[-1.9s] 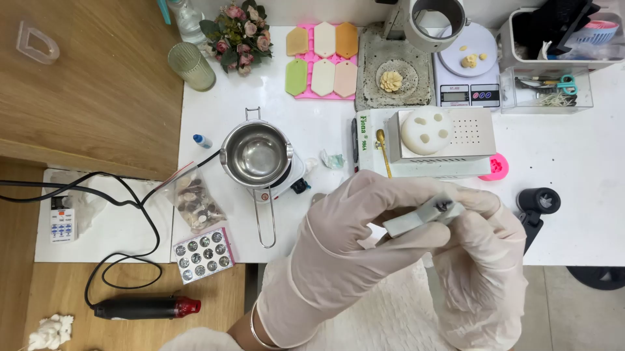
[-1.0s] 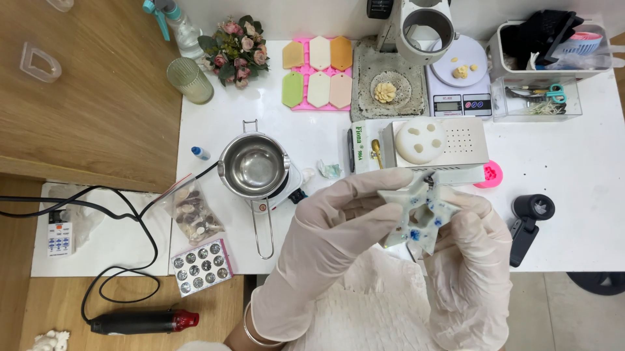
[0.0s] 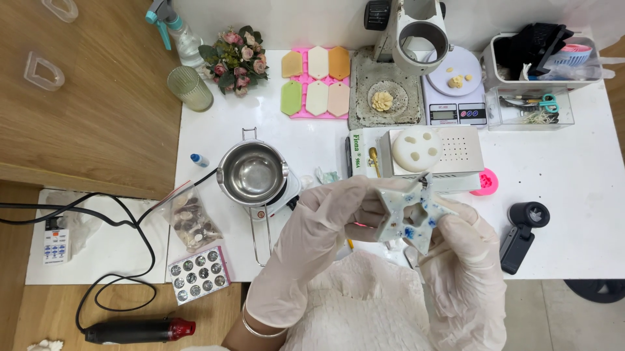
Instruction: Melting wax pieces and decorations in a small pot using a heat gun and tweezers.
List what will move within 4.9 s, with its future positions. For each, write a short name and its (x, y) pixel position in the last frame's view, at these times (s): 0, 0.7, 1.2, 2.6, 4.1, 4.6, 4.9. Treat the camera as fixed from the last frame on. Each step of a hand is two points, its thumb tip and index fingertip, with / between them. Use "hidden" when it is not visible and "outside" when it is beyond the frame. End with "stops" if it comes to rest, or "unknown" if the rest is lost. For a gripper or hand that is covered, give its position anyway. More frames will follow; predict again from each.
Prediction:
pale blue wax star: (415, 214) (423, 191) (407, 188) (347, 203) (270, 229) (238, 189) (253, 195)
left hand: (364, 187)/(396, 187) (382, 200)/(394, 175) (369, 181)/(384, 171) (307, 156)/(367, 138) (247, 219)/(255, 203) (220, 184)/(223, 180) (232, 190)/(242, 176)
right hand: (451, 220)/(431, 201) (449, 208)/(440, 190) (420, 215)/(408, 188) (408, 241)/(412, 217) (288, 210)/(282, 206) (262, 176)/(259, 173) (277, 185)/(275, 181)

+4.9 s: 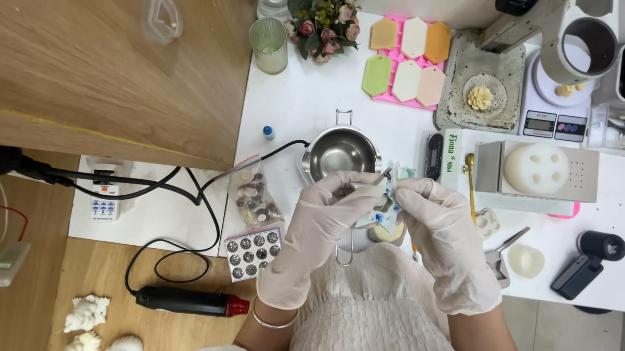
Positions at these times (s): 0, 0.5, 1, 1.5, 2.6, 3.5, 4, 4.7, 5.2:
pale blue wax star: (383, 202) (400, 216) (394, 190) (389, 189) (416, 204) (416, 229) (413, 211) (356, 170) (341, 172)
left hand: (375, 198)/(376, 179) (389, 208)/(394, 189) (378, 197)/(374, 169) (384, 200)/(371, 159) (383, 203)/(393, 174) (380, 219)/(437, 188) (411, 245)/(426, 174) (337, 177)/(318, 147) (266, 218)/(254, 199)
right hand: (406, 193)/(400, 187) (447, 205)/(424, 200) (424, 217)/(409, 200) (414, 214)/(411, 191) (440, 214)/(432, 201) (392, 270)/(427, 242) (426, 229)/(427, 220) (373, 163)/(370, 158) (415, 149)/(417, 134)

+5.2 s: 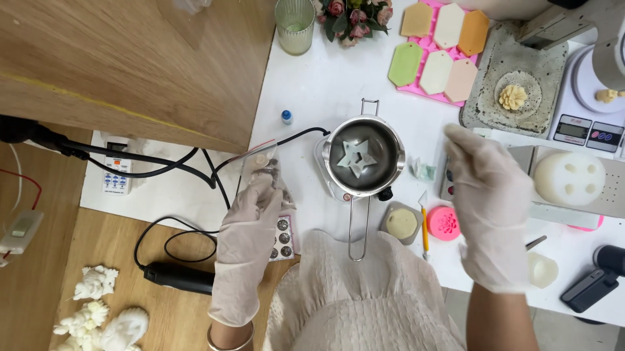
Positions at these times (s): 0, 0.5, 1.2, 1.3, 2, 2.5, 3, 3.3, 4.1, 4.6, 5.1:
black heat gun with red nozzle: (192, 278) (211, 268) (146, 345) (130, 347) (332, 242) (359, 168) (399, 140) (401, 136) (422, 149) (425, 154) (397, 151)
left hand: (282, 202)/(271, 182) (214, 254)/(168, 272) (108, 340)/(124, 310) outside/(100, 327) (241, 167)/(301, 145) (353, 121)/(342, 97) (414, 126)/(389, 98) (420, 122)/(392, 98) (437, 133)/(409, 112) (438, 142)/(411, 119) (411, 142)/(386, 115)
right hand: (449, 145)/(452, 129) (434, 232)/(434, 214) (407, 227)/(412, 220) (409, 228)/(414, 219) (438, 237)/(444, 229) (434, 229)/(438, 223) stops

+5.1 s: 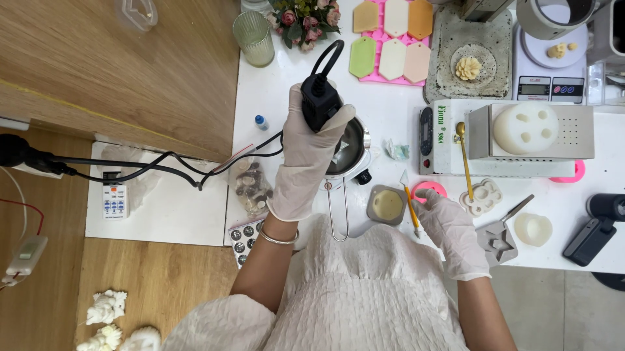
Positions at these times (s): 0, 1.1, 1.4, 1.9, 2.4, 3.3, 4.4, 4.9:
black heat gun with red nozzle: (320, 109) (330, 96) (337, 102) (327, 100) (326, 100) (327, 100) (327, 107) (323, 114)
left hand: (353, 111)/(327, 91) (359, 93)/(335, 78) (369, 101)/(345, 88) (358, 98)/(335, 81) (357, 100)/(334, 83) (357, 100)/(335, 84) (343, 96)/(322, 82) (334, 105)/(314, 89)
right hand: (415, 203)/(420, 195) (416, 203)/(422, 195) (416, 203)/(422, 196) (417, 203)/(422, 196) (416, 203)/(422, 196) (416, 204)/(422, 196) (510, 247)/(509, 250) (501, 256)/(503, 258)

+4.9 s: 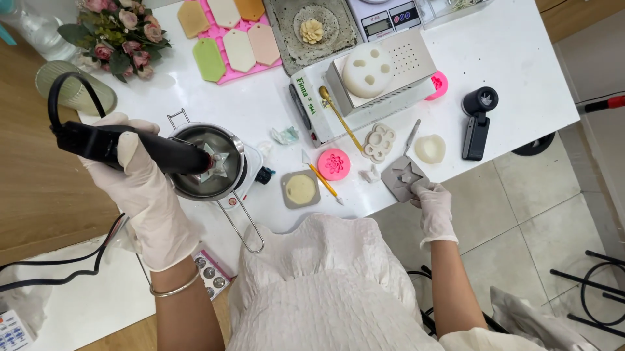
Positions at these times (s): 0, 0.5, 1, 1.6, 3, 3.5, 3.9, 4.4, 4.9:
black heat gun with red nozzle: (137, 151) (125, 147) (119, 120) (144, 116) (133, 133) (134, 131) (135, 127) (139, 129) (143, 126)
grey star-shaped silicone mold: (403, 177) (376, 189) (260, 219) (245, 218) (241, 222) (248, 233) (235, 220) (241, 215) (252, 211)
left hand: (132, 140)/(117, 127) (116, 131)/(106, 123) (153, 108)/(121, 103) (177, 103)/(146, 100) (164, 123)/(139, 119) (163, 121)/(140, 114) (165, 116)/(126, 110) (170, 115)/(136, 111) (177, 116)/(146, 114)
right hand: (413, 185)/(417, 185) (401, 195)/(402, 191) (279, 209)/(279, 202) (265, 198)/(264, 188) (254, 237)/(238, 224) (270, 205)/(259, 209) (285, 201)/(289, 203) (261, 212)/(261, 209) (266, 211)/(265, 206)

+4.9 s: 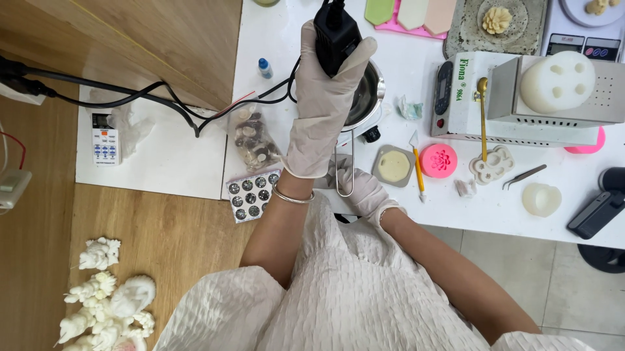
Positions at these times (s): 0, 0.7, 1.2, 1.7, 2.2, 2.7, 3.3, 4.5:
black heat gun with red nozzle: (336, 43) (334, 38) (339, 46) (339, 52) (331, 49) (304, 51) (282, 53) (278, 54)
metal tweezers: (525, 175) (525, 175) (525, 175) (525, 175) (506, 181) (544, 180) (361, 97) (340, 96)
left hand: (373, 48)/(343, 33) (371, 37)/(346, 18) (374, 48)/(350, 28) (354, 42)/(332, 26) (349, 32)/(327, 12) (322, 36)/(304, 23) (307, 48)/(279, 30) (299, 50)/(269, 29)
right hand: (345, 180)/(346, 175) (400, 179)/(405, 174) (405, 172)/(411, 167) (499, 205)/(498, 213) (527, 165)/(529, 171) (550, 188)/(559, 179) (356, 109)/(359, 95) (345, 102)/(346, 96)

